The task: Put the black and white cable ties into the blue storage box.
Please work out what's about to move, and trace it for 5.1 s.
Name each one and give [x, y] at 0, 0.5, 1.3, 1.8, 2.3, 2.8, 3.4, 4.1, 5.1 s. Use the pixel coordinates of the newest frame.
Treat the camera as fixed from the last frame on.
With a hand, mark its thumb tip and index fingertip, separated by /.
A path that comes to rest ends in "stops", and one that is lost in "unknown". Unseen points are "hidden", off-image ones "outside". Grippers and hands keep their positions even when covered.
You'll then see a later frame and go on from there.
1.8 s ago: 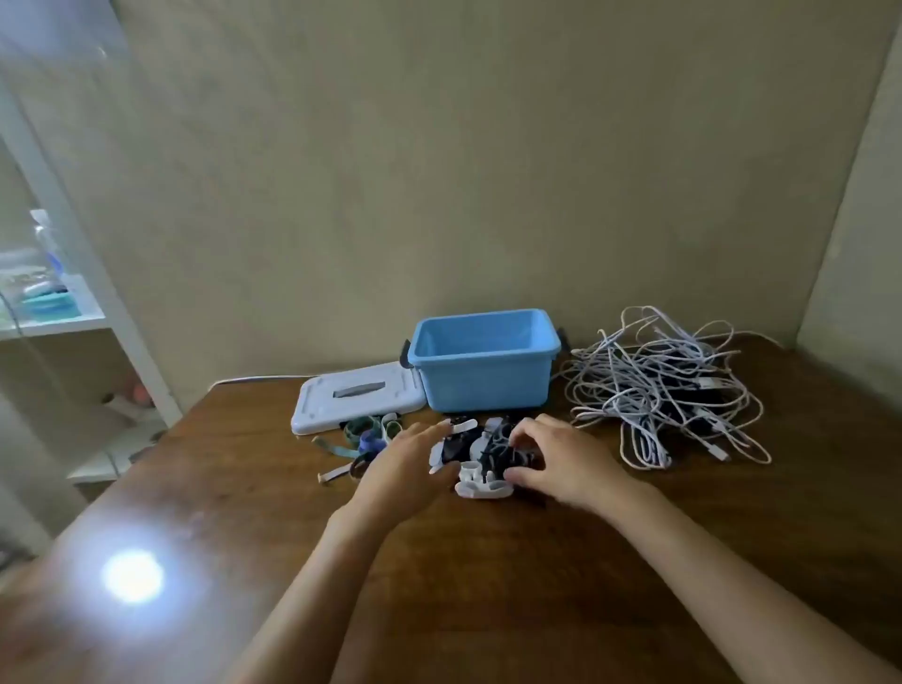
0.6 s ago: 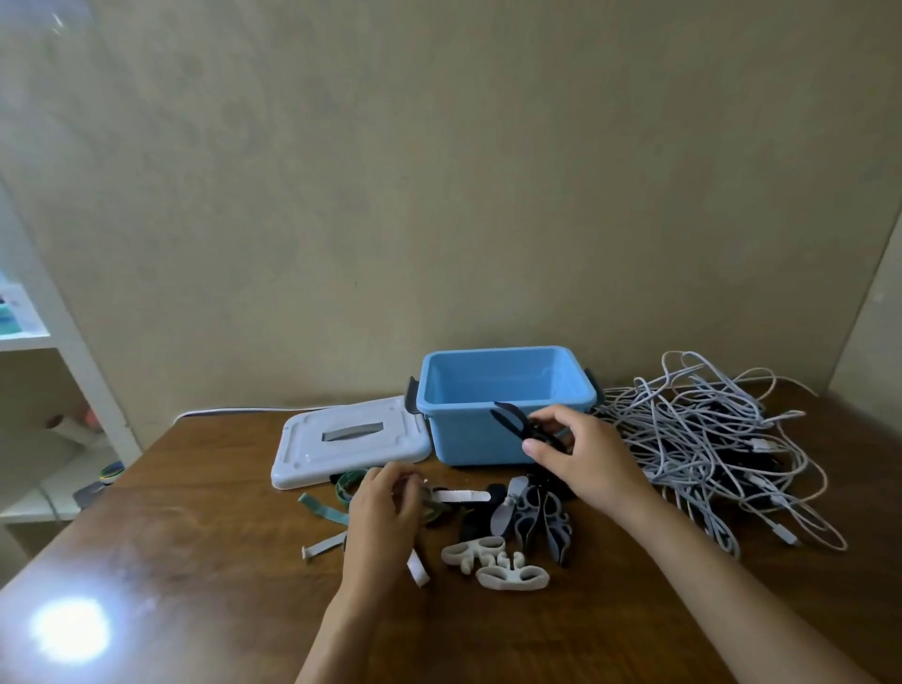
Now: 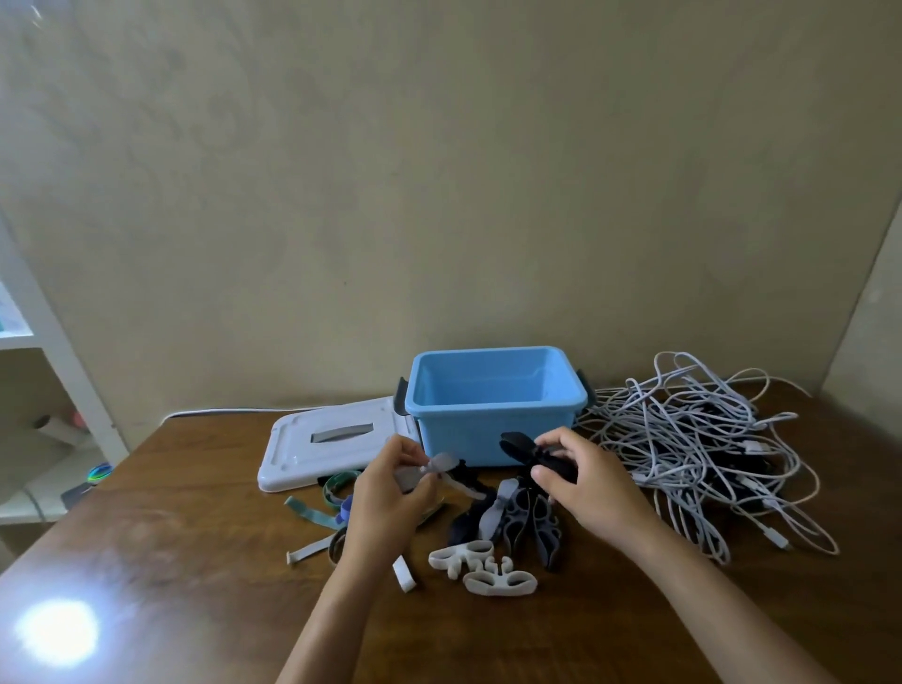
black cable clip: [537, 454] [525, 356] hidden hidden hidden hidden hidden hidden hidden
light gray cable clip: [426, 470] [436, 355] hidden hidden hidden hidden hidden hidden hidden
black and white cable tie: [464, 484] [464, 484] [456, 486] [460, 485] [465, 449] hidden hidden hidden hidden
dark gray cable clip: [547, 530] [547, 530] [544, 521] [555, 524] [557, 453] hidden hidden hidden hidden
dark gray cable clip: [516, 520] [516, 520] [516, 520] [516, 520] [516, 520] [516, 520] [516, 520] [516, 535] [509, 351]
white cable clip: [459, 556] [459, 556] [459, 556] [459, 556] [459, 556] [459, 556] [459, 556] [452, 548] [469, 396]
black cable clip: [469, 520] [469, 520] [469, 520] [469, 520] [469, 520] [469, 520] [469, 520] [458, 512] [459, 372]
left hand: [435, 471]/[428, 460] [434, 357]/[445, 350] [453, 491]/[456, 466] [450, 502]/[452, 502] [458, 457]/[469, 441] [466, 395]/[472, 370] [471, 564]/[479, 504] [457, 548]/[466, 518] [464, 381]/[466, 353]
right hand: [533, 466]/[531, 447] [533, 358]/[527, 355] [502, 512]/[513, 471] [556, 547]/[538, 485] [562, 463]/[542, 444] [515, 388]/[503, 367] [528, 535]/[521, 462] [521, 540]/[517, 506] [516, 361]/[522, 346]

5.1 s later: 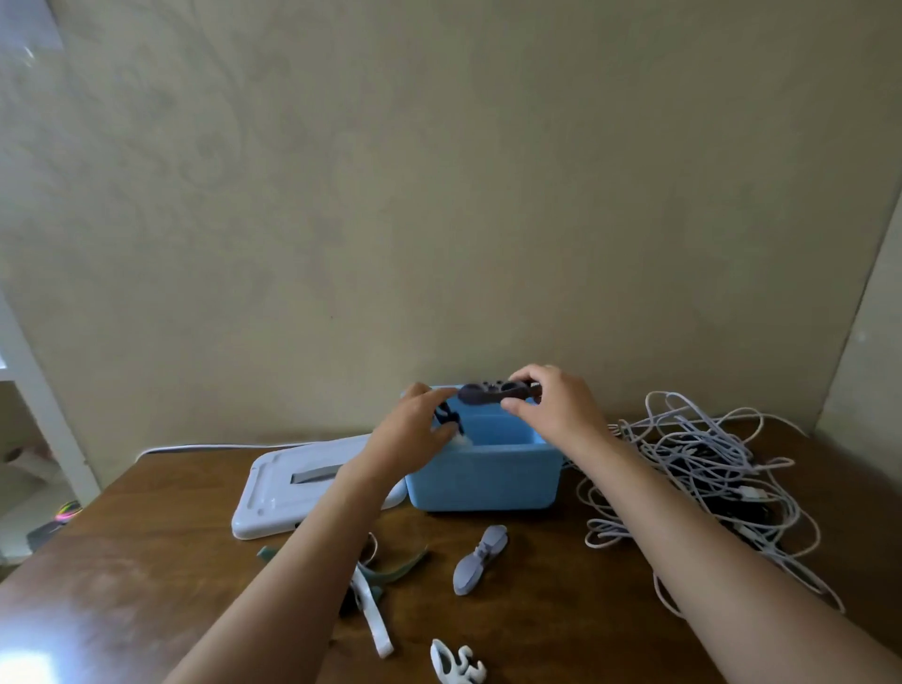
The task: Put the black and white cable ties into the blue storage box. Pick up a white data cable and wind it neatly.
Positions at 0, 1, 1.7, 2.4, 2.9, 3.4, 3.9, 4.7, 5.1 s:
white cable clip: [457, 666] outside [418, 506] hidden hidden hidden hidden hidden hidden
light gray cable clip: [479, 558] [478, 573] [511, 478] hidden hidden hidden hidden hidden hidden
white data cable: hidden hidden hidden hidden hidden [654, 513] [567, 540] [504, 534] [471, 530]
left hand: [451, 423]/[454, 392] outside/[474, 618] [423, 489]/[421, 467] [454, 454]/[457, 428] [461, 529]/[468, 480] [481, 521]/[483, 472] [548, 538]/[552, 527] [449, 539]/[467, 518] [410, 518]/[432, 542]
right hand: [504, 403]/[511, 386] [496, 579]/[472, 532] [521, 485]/[519, 475] [521, 444]/[514, 421] [636, 526]/[633, 488] [642, 493]/[637, 507] [557, 557]/[539, 511] [522, 534]/[513, 513] [541, 559]/[533, 528]

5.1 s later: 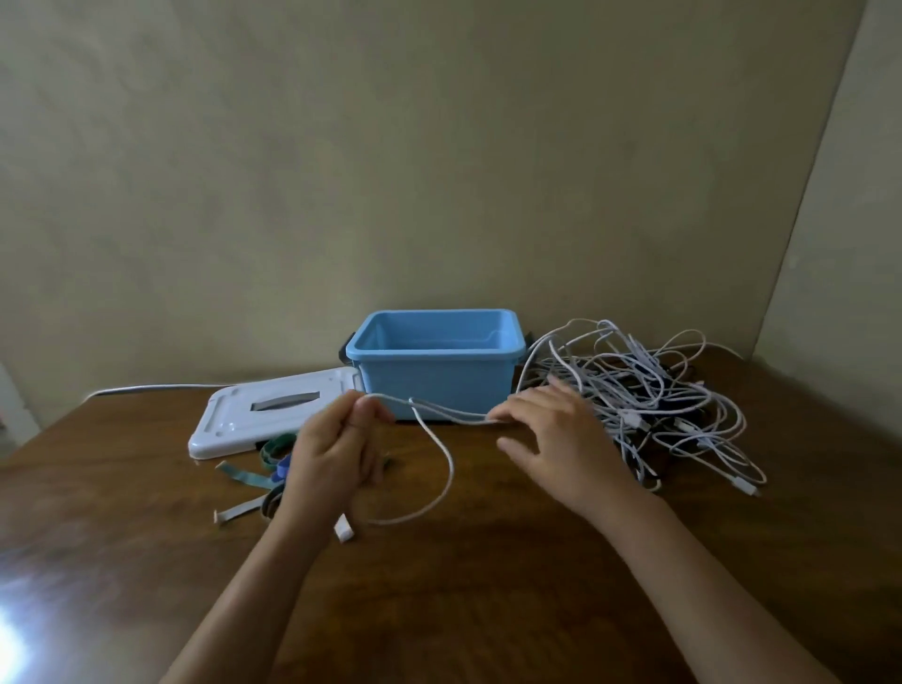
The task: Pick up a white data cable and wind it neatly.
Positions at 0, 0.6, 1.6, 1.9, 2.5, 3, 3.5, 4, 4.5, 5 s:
white data cable: [427, 413] [418, 438] [414, 401] [418, 426] [415, 468] [413, 459] [426, 447] [368, 473] [403, 461] [447, 423]
left hand: [366, 398]/[388, 422] [395, 416]/[417, 405] [433, 447]/[424, 430] [439, 428]/[437, 434] [394, 432]/[405, 413] [410, 415]/[412, 433] [419, 436]/[432, 454] [355, 401]/[373, 410] [383, 407]/[394, 417] [463, 435]/[453, 409]
right hand: [494, 442]/[487, 415] [482, 432]/[479, 419] [462, 438]/[454, 429] [437, 463]/[426, 449] [451, 479]/[456, 469] [505, 406]/[501, 397] [450, 458]/[442, 383] [468, 449]/[460, 436] [409, 486]/[402, 484] [495, 369]/[471, 363]

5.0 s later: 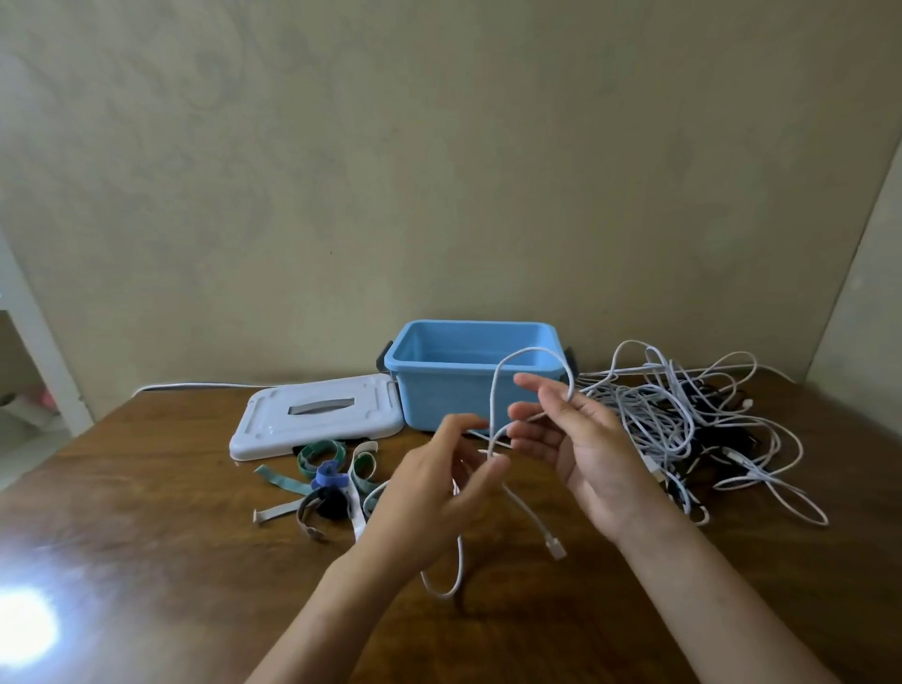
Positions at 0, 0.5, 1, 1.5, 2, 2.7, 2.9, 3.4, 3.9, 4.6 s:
white data cable: [490, 444] [462, 448] [436, 486] [434, 501] [463, 481] [444, 461] [430, 457] [429, 457] [434, 435] [457, 469]
left hand: [507, 458]/[496, 430] [438, 414]/[460, 431] [385, 389]/[422, 392] [381, 394]/[402, 388] [441, 420]/[470, 444] [434, 419]/[443, 445] [422, 403]/[432, 427] [416, 402]/[430, 436] [429, 403]/[463, 417] [461, 436]/[463, 493]
right hand: [542, 391]/[516, 383] [504, 445]/[553, 353] [489, 449]/[478, 399] [497, 481]/[508, 478] [511, 435]/[517, 442] [506, 422]/[496, 454] [504, 417]/[483, 452] [451, 464]/[447, 498] [422, 512]/[429, 543] [482, 466]/[491, 471]

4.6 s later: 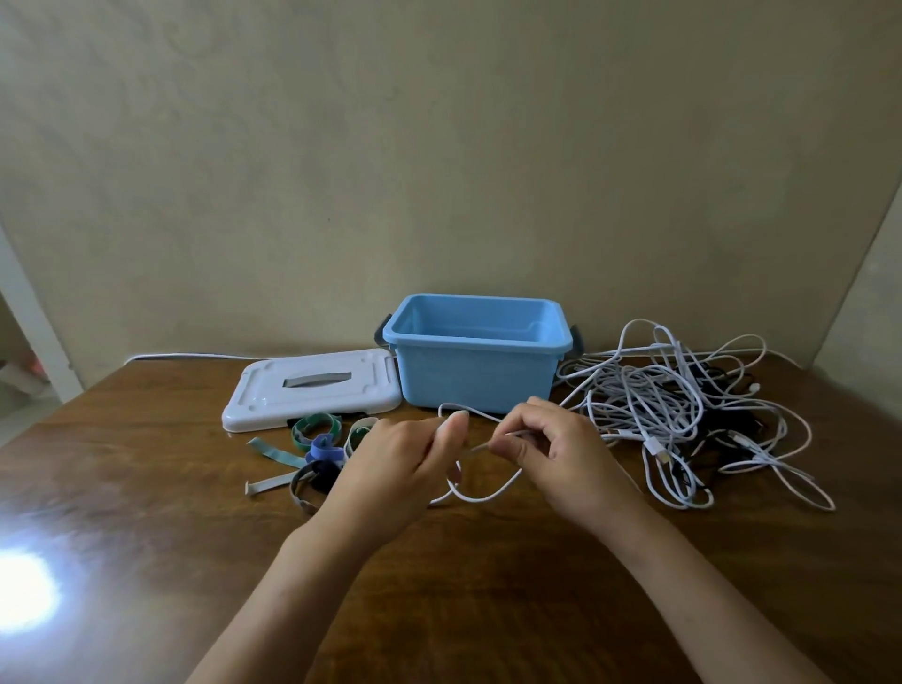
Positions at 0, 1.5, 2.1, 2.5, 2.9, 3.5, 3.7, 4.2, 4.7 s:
white data cable: [457, 444] [444, 422] [428, 402] [398, 382] [428, 397] [448, 424] [451, 431] [442, 422] [416, 404]
left hand: [461, 410]/[462, 469] [471, 412]/[460, 430] [449, 394]/[454, 410] [415, 367]/[423, 410] [444, 391]/[447, 432] [464, 413]/[461, 463] [468, 430]/[457, 476] [458, 426]/[444, 459] [431, 399]/[432, 430]
right hand: [483, 442]/[492, 447] [450, 436]/[435, 451] [423, 472]/[424, 511] [421, 484]/[423, 518] [424, 493]/[440, 507] [491, 426]/[484, 443] [503, 420]/[506, 427] [521, 413]/[502, 429] [513, 411]/[494, 428]

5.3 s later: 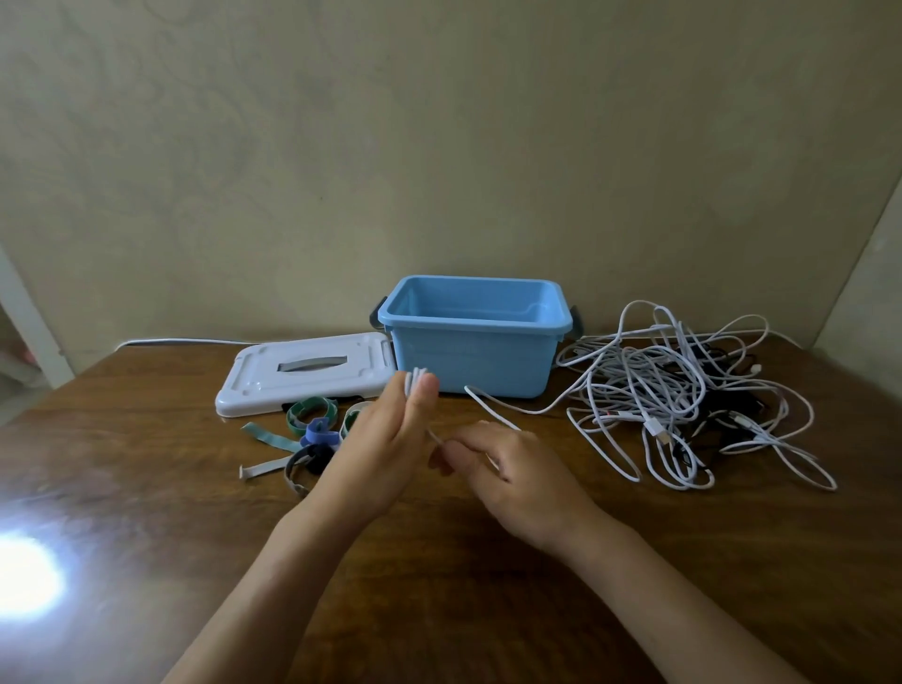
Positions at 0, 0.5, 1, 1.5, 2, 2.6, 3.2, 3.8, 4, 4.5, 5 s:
white data cable: [416, 384] [432, 382] [442, 388] [432, 400] [452, 413] [406, 385] [435, 392] [439, 379] [439, 383] [466, 394] [445, 412]
left hand: [436, 374]/[437, 410] [445, 372]/[451, 408] [460, 384]/[468, 422] [451, 399]/[441, 431] [467, 416]/[457, 431] [424, 378]/[416, 408] [448, 386]/[446, 413] [450, 382]/[462, 375] [452, 378]/[465, 382] [486, 395]/[505, 408] [465, 410]/[454, 430]
right hand: [441, 439]/[429, 460] [420, 469]/[417, 501] [409, 490]/[423, 532] [479, 435]/[506, 441] [490, 401]/[499, 426] [503, 398]/[487, 429] [444, 434]/[432, 460] [416, 458]/[430, 531] [426, 473]/[424, 513] [481, 443]/[509, 477] [475, 461]/[503, 464]

